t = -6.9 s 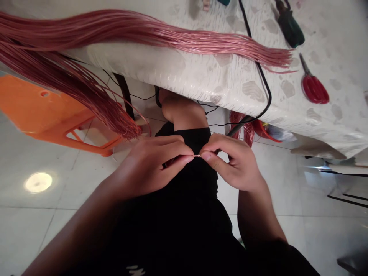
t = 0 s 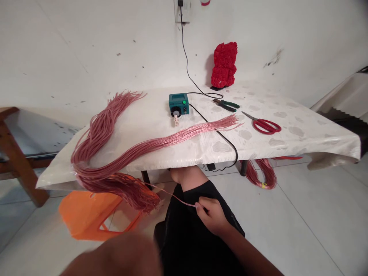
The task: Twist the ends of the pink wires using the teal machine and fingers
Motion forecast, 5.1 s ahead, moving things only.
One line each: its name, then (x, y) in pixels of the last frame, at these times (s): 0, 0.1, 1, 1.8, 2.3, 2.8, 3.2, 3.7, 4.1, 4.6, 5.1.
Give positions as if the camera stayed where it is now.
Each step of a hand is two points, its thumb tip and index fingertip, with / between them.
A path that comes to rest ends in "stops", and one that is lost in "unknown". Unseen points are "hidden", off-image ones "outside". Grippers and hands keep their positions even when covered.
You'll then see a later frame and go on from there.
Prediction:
single pink wire strand: (183, 202) (196, 205) (198, 216) (200, 211) (201, 214) (202, 217) (203, 216) (198, 206) stops
right hand: (197, 203)/(207, 213) (196, 203)/(206, 215) (197, 213)/(206, 231) (203, 210)/(200, 207) (204, 210)/(205, 216) (203, 212)/(204, 219) (202, 210)/(205, 216) (199, 209)/(197, 208) (199, 206)/(200, 207) stops

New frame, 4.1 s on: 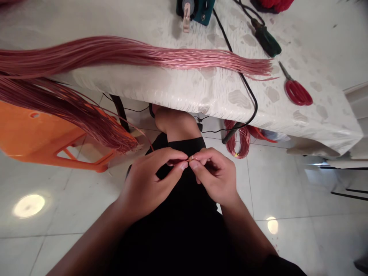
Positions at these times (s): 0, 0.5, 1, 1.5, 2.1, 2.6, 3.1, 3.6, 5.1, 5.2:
single pink wire strand: (189, 159) (189, 159) (189, 158) (187, 160) (189, 163) (188, 159) (187, 159) (184, 161) (182, 159) (182, 159)
left hand: (181, 161)/(186, 159) (182, 162)/(186, 164) (182, 159)/(185, 161) (182, 162)/(186, 165) (182, 165)/(184, 171) (181, 158)/(185, 165) (176, 157)/(179, 165) (176, 161)/(170, 168) (173, 161)/(164, 163) (173, 161)/(165, 162)
right hand: (190, 161)/(191, 164) (188, 162)/(190, 163) (190, 162)/(192, 163) (192, 163)/(191, 165) (193, 166)/(196, 173) (191, 161)/(196, 170) (189, 162)/(194, 170) (186, 164)/(190, 172) (183, 161)/(188, 171) (182, 160)/(188, 172)

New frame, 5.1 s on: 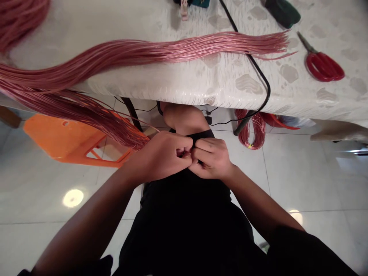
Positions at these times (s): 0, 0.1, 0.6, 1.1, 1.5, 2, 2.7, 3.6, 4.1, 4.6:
single pink wire strand: (191, 152) (190, 152) (193, 151) (184, 132) (197, 146) (206, 135) (204, 142) (200, 162) (197, 174) (200, 163)
left hand: (182, 154)/(174, 156) (182, 154)/(175, 156) (187, 151)/(182, 154) (143, 117)/(129, 131) (183, 140)/(188, 144) (199, 138)/(205, 139) (200, 146)/(202, 152) (197, 164)/(194, 171) (196, 176)/(183, 185) (190, 163)/(189, 172)
right hand: (192, 154)/(198, 164) (191, 153)/(198, 165) (194, 151)/(197, 163) (228, 137)/(227, 141) (212, 141)/(207, 150) (213, 135)/(209, 143) (206, 148)/(205, 146) (202, 158)/(213, 172) (198, 173)/(208, 184) (206, 155)/(203, 163)

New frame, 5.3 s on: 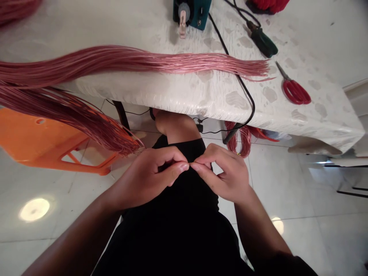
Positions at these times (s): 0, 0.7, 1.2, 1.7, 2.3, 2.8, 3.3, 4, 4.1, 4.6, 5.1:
single pink wire strand: (190, 164) (193, 159) (194, 161) (195, 161) (194, 162) (195, 165) (193, 157) (186, 164) (186, 164) (189, 160) (192, 161)
left hand: (184, 164)/(182, 176) (186, 161)/(186, 173) (187, 164)/(191, 173) (189, 164)/(193, 172) (184, 165)/(187, 174) (189, 167)/(192, 173) (179, 163)/(188, 161) (175, 168)/(178, 177) (176, 169)/(180, 175) (181, 163)/(187, 163) (185, 164)/(190, 168)
right hand: (192, 166)/(198, 171) (196, 163)/(193, 164) (200, 160)/(198, 167) (203, 159)/(200, 164) (201, 161)/(190, 166) (201, 163)/(196, 171) (213, 155)/(202, 151) (196, 160)/(187, 155) (195, 161)/(186, 155) (194, 160)/(194, 163) (201, 158)/(198, 160)

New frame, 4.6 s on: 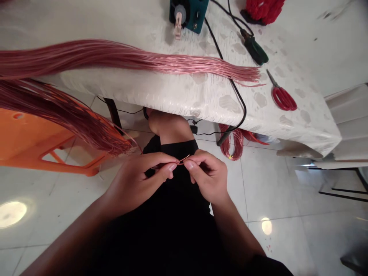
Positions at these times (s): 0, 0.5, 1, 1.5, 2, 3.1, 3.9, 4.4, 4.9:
single pink wire strand: (181, 162) (184, 163) (182, 170) (185, 170) (177, 183) (179, 177) (174, 175) (118, 152) (106, 145)
left hand: (172, 165)/(178, 165) (176, 165)/(181, 170) (177, 171)/(175, 179) (180, 171)/(182, 174) (178, 185)/(162, 198) (175, 179)/(165, 191) (175, 173)/(162, 191) (180, 182)/(161, 186) unknown
right hand: (185, 162)/(186, 165) (192, 159)/(189, 162) (183, 169)/(188, 178) (185, 165)/(192, 179) (176, 182)/(192, 194) (178, 172)/(185, 186) (175, 172)/(185, 189) (174, 173)/(189, 184) (172, 157)/(166, 145)

